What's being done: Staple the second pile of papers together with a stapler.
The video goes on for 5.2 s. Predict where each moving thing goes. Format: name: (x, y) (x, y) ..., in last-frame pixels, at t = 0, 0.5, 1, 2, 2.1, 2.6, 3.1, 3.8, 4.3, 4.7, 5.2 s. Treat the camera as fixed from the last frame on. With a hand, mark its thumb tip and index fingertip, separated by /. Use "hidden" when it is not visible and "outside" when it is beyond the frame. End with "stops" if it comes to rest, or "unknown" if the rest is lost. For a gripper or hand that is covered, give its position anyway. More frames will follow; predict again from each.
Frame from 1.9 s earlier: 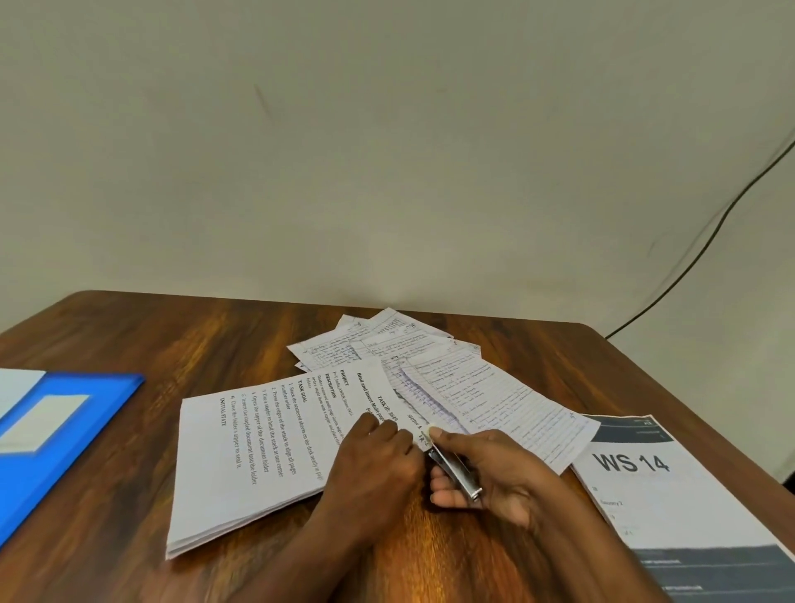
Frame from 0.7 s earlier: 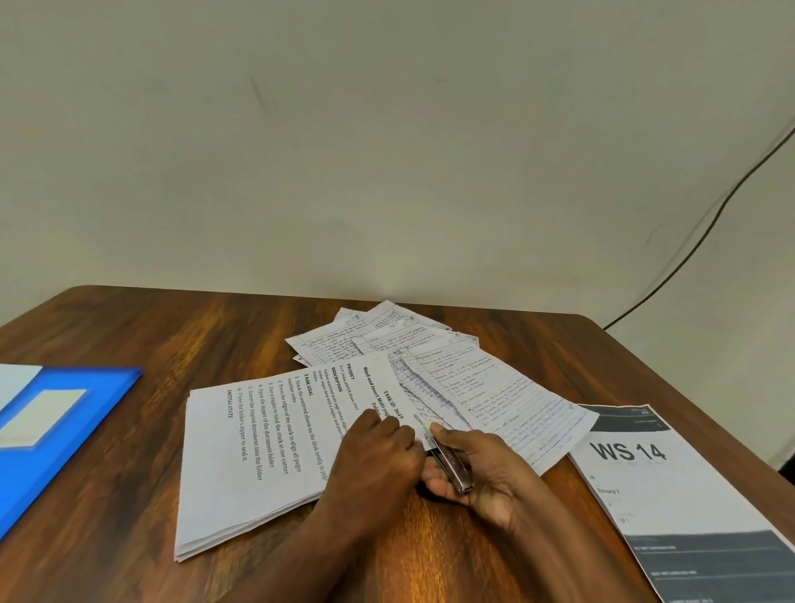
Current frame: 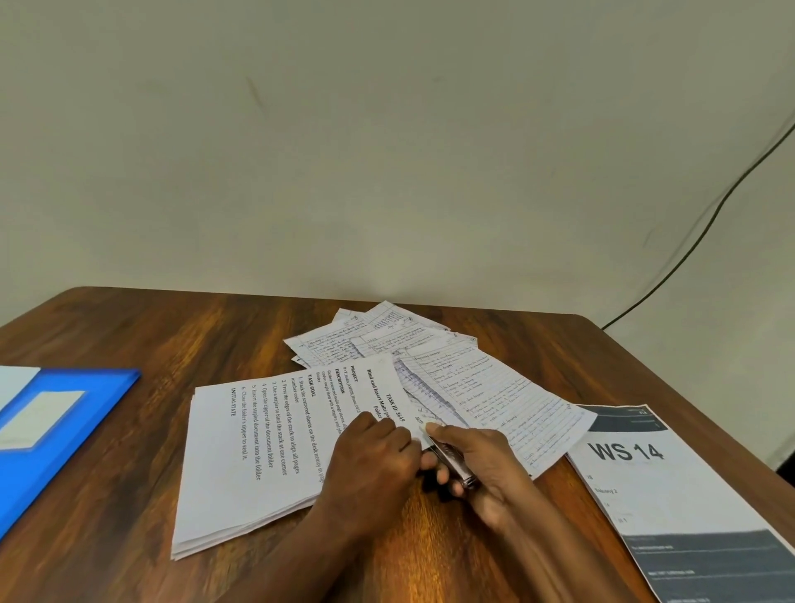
stack of printed papers: (286, 445) (282, 446) (269, 448) (352, 479) (355, 484) (381, 493) (605, 510) outside outside outside (748, 512)
small metal stapler: (453, 463) (463, 484) (456, 488) hidden hidden hidden hidden (453, 485) stops
handwritten lined sheet: (501, 398) (501, 398) (501, 398) (501, 398) (501, 398) (501, 398) (501, 398) (501, 398) (501, 398) (501, 398) (519, 387)
left hand: (409, 457)/(404, 468) (399, 452)/(397, 465) (400, 444)/(395, 452) (361, 408)/(325, 368) (376, 417)/(339, 371) (360, 419)/(361, 400) (408, 404)/(406, 387) (620, 498)/(609, 465) (637, 514)/(598, 450) (628, 497)/(626, 478) (581, 471)/(562, 438)
right hand: (425, 430)/(426, 446) (438, 446)/(473, 466) (424, 431)/(439, 434) (481, 383)/(477, 395) (490, 391)/(484, 401) (497, 390)/(486, 390) (528, 433)/(529, 419) (727, 473)/(728, 464) (731, 475)/(735, 462) (740, 494)/(751, 512) (737, 509)/(741, 511)

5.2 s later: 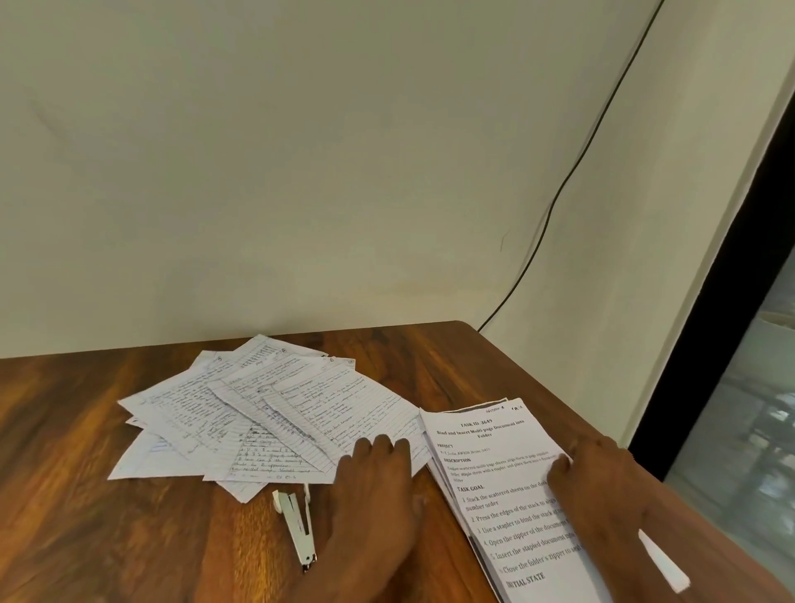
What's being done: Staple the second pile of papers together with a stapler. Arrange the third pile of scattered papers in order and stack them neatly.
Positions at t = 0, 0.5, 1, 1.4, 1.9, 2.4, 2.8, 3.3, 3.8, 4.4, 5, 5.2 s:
stack of printed papers: (522, 500) (465, 446) stops
small metal stapler: (298, 527) (298, 527) (298, 527) (239, 568) (290, 568) (313, 543) (365, 506) (382, 500) (399, 495) stops
handwritten lined sheet: (352, 413) (309, 423) (241, 438) (235, 449) (233, 450) (197, 467) (207, 470) (206, 468) (173, 490) (103, 536) (83, 546) (59, 549)
handwritten lined sheet: hidden hidden hidden hidden hidden hidden hidden hidden hidden hidden (178, 446) (152, 461)
handwritten lined sheet: hidden hidden hidden hidden hidden hidden hidden hidden (300, 393) (275, 408) (235, 467) (212, 483)
left hand: (429, 482)/(413, 451) (364, 485)/(334, 485) (302, 494)/(260, 431) (229, 577)/(226, 482) (271, 584)/(292, 518) (281, 540)/(281, 450) (290, 536)/(290, 473) (279, 518)/(275, 485) (203, 458)/(179, 474) (160, 471)/(124, 434) (167, 496)/(131, 439) (162, 497)/(121, 428)
right hand: (573, 481)/(575, 482) (410, 446)/(422, 432) (302, 455)/(331, 437) (271, 452)/(307, 410) (277, 453)/(308, 417) (286, 583)/(320, 517) (348, 529)/(378, 514) (347, 478)/(382, 466) (226, 468)/(267, 436) (188, 488)/(241, 436) (207, 487)/(255, 420) (184, 518)/(230, 438)

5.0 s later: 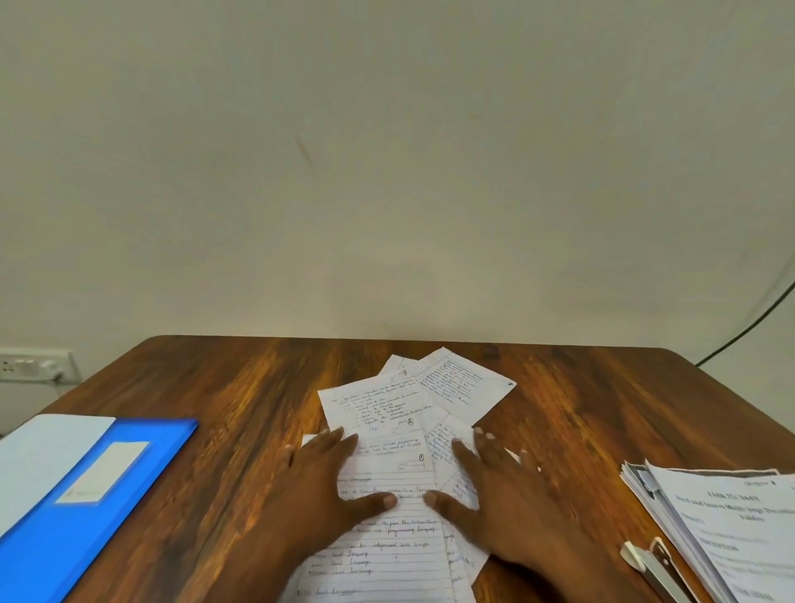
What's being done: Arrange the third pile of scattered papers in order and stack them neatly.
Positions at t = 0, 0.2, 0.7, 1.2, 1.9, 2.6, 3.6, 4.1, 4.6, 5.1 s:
handwritten lined sheet: (379, 535) (363, 536) (369, 555) (366, 562) (361, 543) (357, 538) (353, 523) (355, 527) (360, 523) (384, 514)
handwritten lined sheet: (395, 441) (377, 451) (390, 453) (396, 452) (403, 462) (400, 455) (447, 504) (457, 509) (457, 506) (464, 523)
handwritten lined sheet: (457, 479) (445, 492) (457, 530) (471, 501) stops
left hand: (396, 490)/(354, 425) (393, 490)/(348, 413) (396, 490)/(376, 464) (390, 486)/(383, 466) (370, 476)/(378, 473) (366, 468)/(372, 467) (344, 450)/(352, 452) (350, 443)/(359, 439) (356, 439)/(359, 435) (357, 427)/(358, 422)
right hand: (428, 491)/(457, 430) (413, 518)/(437, 444) (410, 510)/(423, 463) (423, 485)/(424, 486) (425, 473)/(422, 455) (406, 442)/(411, 445) (420, 425)/(421, 434) (413, 402)/(407, 415) (415, 409)/(405, 425) (389, 404)/(375, 415)

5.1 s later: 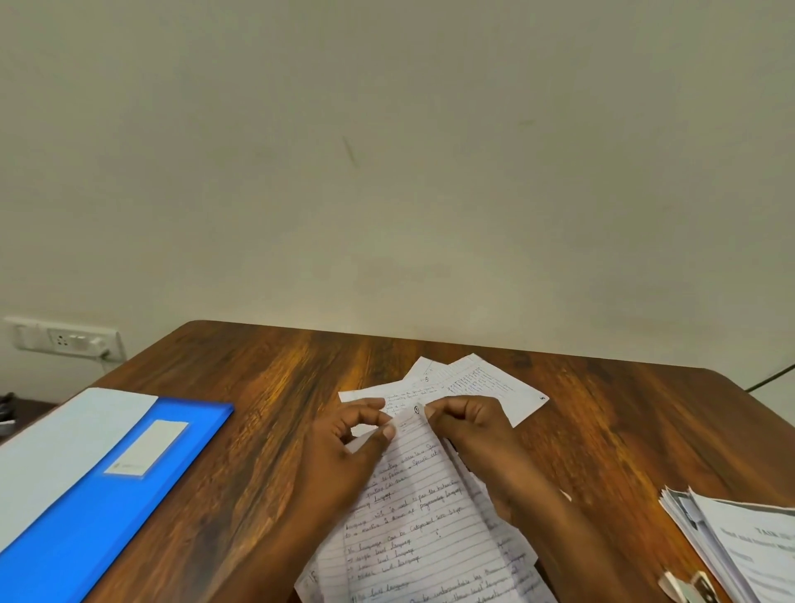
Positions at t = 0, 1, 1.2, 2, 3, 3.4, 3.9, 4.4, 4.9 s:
handwritten lined sheet: (416, 516) (426, 496) (427, 486) (406, 490) (397, 543) (400, 544) (400, 537) (399, 528) (403, 529)
handwritten lined sheet: (524, 513) (524, 513) (524, 513) (524, 513) (501, 517) (500, 516) (473, 460) (477, 486) (486, 488)
left hand: (392, 426)/(394, 422) (368, 416)/(333, 379) (387, 434)/(369, 414) (383, 454)/(384, 432) (393, 443)/(400, 440) (390, 446)/(398, 439) stops
right hand: (426, 406)/(411, 416) (436, 412)/(430, 400) (454, 411)/(445, 393) (457, 422)/(454, 416) (510, 472)/(530, 445) (515, 499)/(526, 473) (521, 446)/(524, 440) (491, 430)/(492, 437) (493, 432)/(493, 441)

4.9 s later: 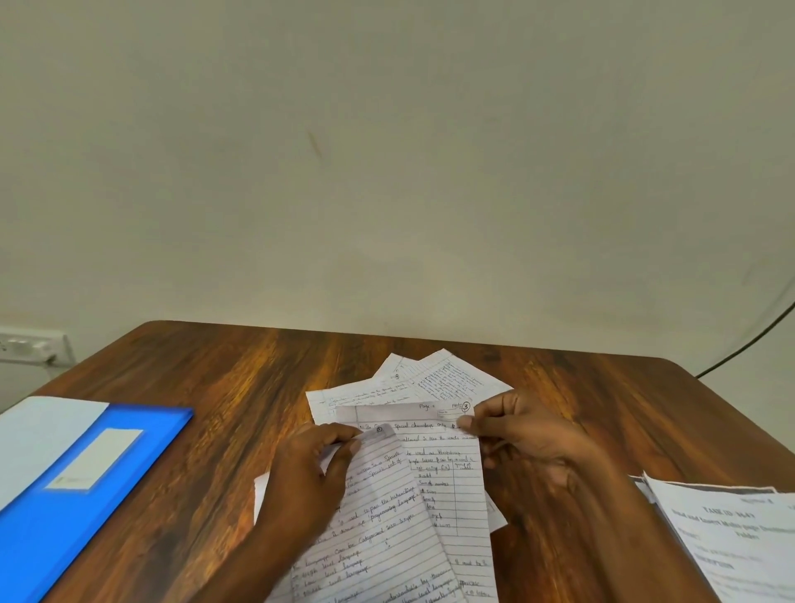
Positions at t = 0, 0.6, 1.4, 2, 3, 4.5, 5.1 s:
handwritten lined sheet: (370, 528) (369, 533) (374, 527) (373, 524) (390, 484) (371, 516) (343, 518)
handwritten lined sheet: (445, 485) (440, 512) (458, 553) (463, 562) (480, 529) hidden hidden
handwritten lined sheet: (354, 395) (354, 395) (354, 395) (354, 395) hidden (426, 459) (435, 498)
handwritten lined sheet: (456, 378) (456, 378) (456, 378) (456, 378) (456, 378) (456, 378) (470, 397)
left hand: (356, 441)/(362, 432) (359, 443)/(366, 432) (360, 440)/(365, 426) (364, 438)/(355, 412) (362, 450)/(357, 436) (341, 431)/(353, 429) (326, 433)/(337, 438)
right hand: (459, 427)/(459, 436) (410, 422)/(409, 416) (397, 429)/(390, 435) (397, 425)/(393, 427) (439, 392)/(430, 396) (406, 425)/(411, 423) (395, 464)/(412, 425)

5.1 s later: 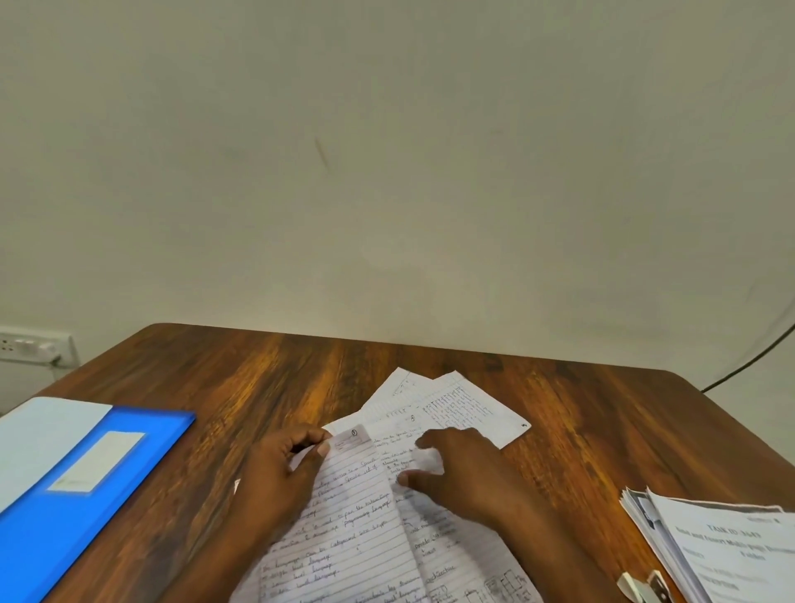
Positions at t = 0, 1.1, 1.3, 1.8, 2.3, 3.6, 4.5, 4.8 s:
handwritten lined sheet: (342, 528) (346, 538) (350, 539) (354, 537) (363, 533) (381, 524) (381, 501) (382, 501)
handwritten lined sheet: (435, 510) (427, 544) (433, 544) (434, 522) (436, 523) hidden hidden hidden
handwritten lined sheet: (472, 409) (486, 454) stops
left hand: (327, 441)/(338, 446) (347, 458)/(358, 465) (348, 457)/(359, 463) (349, 454)/(360, 459) (345, 446)/(354, 447) (350, 441)/(356, 429) (354, 466)/(354, 452) (353, 460)/(354, 450)
right hand: (396, 474)/(413, 434) (385, 465)/(401, 443) (391, 441)/(399, 467) (401, 435)/(397, 432) (398, 422)/(387, 425) (379, 431)/(378, 431) (426, 422)/(415, 423) (428, 421)/(427, 416)

